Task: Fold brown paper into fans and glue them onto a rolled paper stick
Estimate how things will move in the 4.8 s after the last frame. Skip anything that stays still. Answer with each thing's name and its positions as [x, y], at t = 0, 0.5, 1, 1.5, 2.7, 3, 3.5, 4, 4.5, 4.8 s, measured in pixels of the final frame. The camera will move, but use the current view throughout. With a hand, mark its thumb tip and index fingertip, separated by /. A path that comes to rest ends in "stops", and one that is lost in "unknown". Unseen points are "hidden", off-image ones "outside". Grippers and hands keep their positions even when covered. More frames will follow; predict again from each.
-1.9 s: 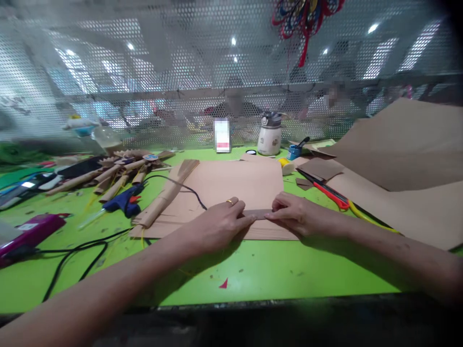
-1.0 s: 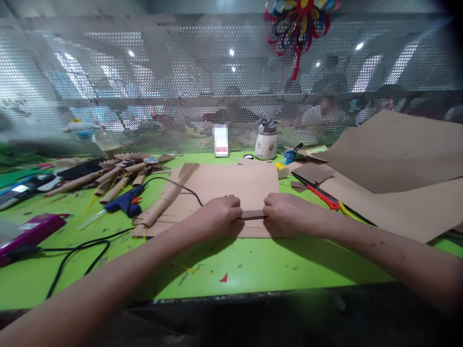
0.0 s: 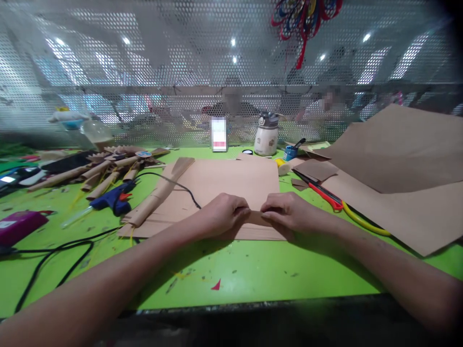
left hand: [247, 211]/[246, 217] [252, 214]/[251, 216] [249, 214]/[250, 218] [246, 219]/[250, 221] [253, 225]/[244, 228] [253, 215]/[253, 217] [249, 219]/[247, 221] [252, 224]/[249, 226] [250, 221]/[251, 224] [247, 217]/[248, 220]
right hand: [265, 214]/[261, 217] [260, 214]/[259, 219] [261, 213]/[262, 221] [268, 220]/[265, 224] [264, 215]/[265, 219] [267, 217]/[266, 219] [265, 218]/[265, 219] [270, 218]/[270, 227] [269, 220]/[262, 225] [269, 217]/[264, 222]

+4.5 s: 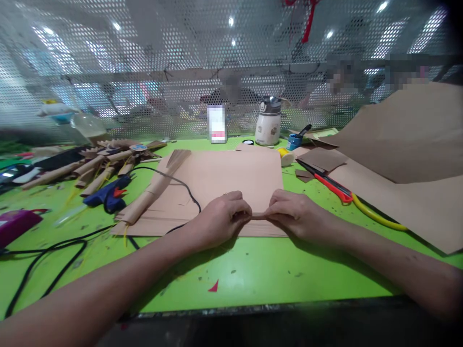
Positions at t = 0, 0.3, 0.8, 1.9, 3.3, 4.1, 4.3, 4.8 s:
accordion-folded brown paper strip: [258, 216] [256, 215] [258, 215] [262, 213] [259, 208] [265, 211] stops
left hand: [249, 216]/[251, 220] [246, 212]/[248, 215] [246, 212]/[246, 213] [253, 218]/[257, 217] [253, 211]/[254, 207] [250, 220]/[258, 208] [252, 220]/[260, 209] [251, 225]/[267, 218]
right hand: [270, 215]/[262, 221] [270, 212]/[265, 217] [272, 211]/[271, 217] [274, 217]/[273, 222] [274, 208]/[268, 213] [275, 204]/[275, 216] [276, 205]/[271, 211] [278, 202]/[277, 212]

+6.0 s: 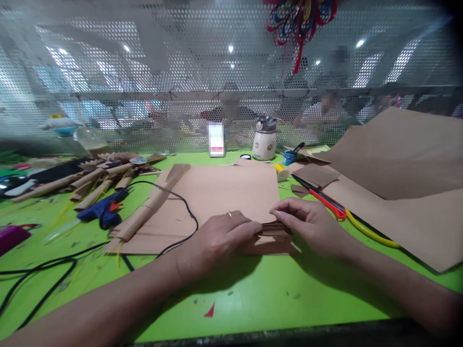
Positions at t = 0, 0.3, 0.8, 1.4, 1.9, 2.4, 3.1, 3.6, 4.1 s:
accordion-folded brown paper strip: [270, 228] [269, 229] [266, 228] [262, 228] [262, 236] [267, 241] [261, 240] [257, 243] [262, 240]
left hand: [251, 245]/[261, 235] [251, 249]/[257, 232] [253, 237]/[257, 223] [250, 232]/[246, 235] [262, 239]/[259, 239] [259, 243]/[257, 247] [262, 241]/[255, 248] [259, 241]/[251, 252] [251, 242]/[247, 254]
right hand: [275, 214]/[272, 220] [276, 214]/[272, 218] [276, 213]/[273, 219] [273, 225]/[265, 211] [266, 234]/[260, 236] [273, 240]/[266, 241] [270, 233]/[274, 241] [271, 238]/[275, 248] [276, 233]/[281, 242]

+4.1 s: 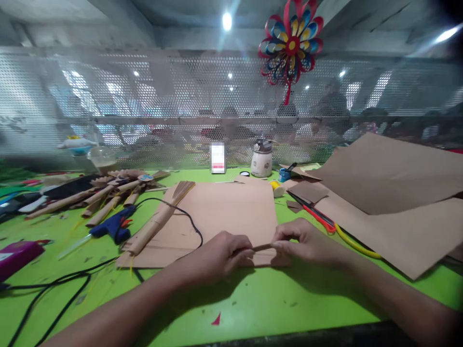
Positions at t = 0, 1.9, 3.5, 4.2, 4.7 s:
accordion-folded brown paper strip: [263, 249] [262, 212] stops
small brown paper square: [307, 192] [296, 196] [256, 237] [249, 244] [250, 242]
left hand: [253, 254]/[250, 265] [246, 255]/[244, 251] unknown
right hand: [275, 245]/[280, 254] [309, 195]/[316, 201] [266, 229]/[271, 232] [263, 227]/[258, 222] [276, 210]/[272, 208]

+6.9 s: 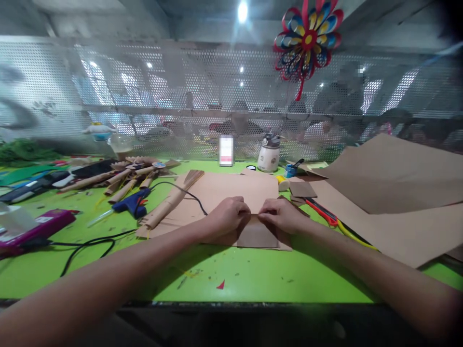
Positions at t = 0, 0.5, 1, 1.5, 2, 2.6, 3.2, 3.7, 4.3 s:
left hand: [247, 214]/[251, 219] [249, 217]/[251, 220] [252, 218]/[251, 221] [254, 216]/[251, 221] [254, 217]/[251, 223] [250, 220]/[250, 224] [248, 228]/[248, 230] [245, 206]/[249, 218] [260, 218]/[245, 230]
right hand: [259, 216]/[258, 220] [256, 218]/[256, 222] [256, 218]/[257, 223] [258, 218]/[259, 222] [265, 218]/[264, 223] [271, 218]/[272, 225] [273, 221]/[274, 226] [272, 222]/[273, 227] [267, 224]/[266, 222]

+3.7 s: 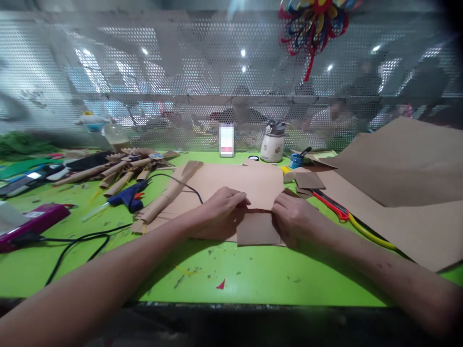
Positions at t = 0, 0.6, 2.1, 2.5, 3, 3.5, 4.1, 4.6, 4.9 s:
small brown paper square: [258, 227] [256, 231] [268, 236] [269, 235] [268, 230] [269, 225] [266, 224] [262, 231] [264, 223]
left hand: [247, 200]/[251, 212] [263, 213]/[247, 226] [264, 216]/[263, 226] [263, 215]/[253, 227] [262, 214]/[248, 226] [260, 212]/[254, 225] [256, 212]/[253, 216] [258, 213]/[250, 221] [254, 207]/[255, 212]
right hand: [277, 216]/[277, 221] [271, 219]/[270, 217] [265, 212]/[270, 219] [266, 212]/[271, 217] [269, 210]/[274, 214] [275, 198]/[278, 205] [272, 201]/[276, 212] [271, 207]/[274, 217] [272, 208]/[269, 211]

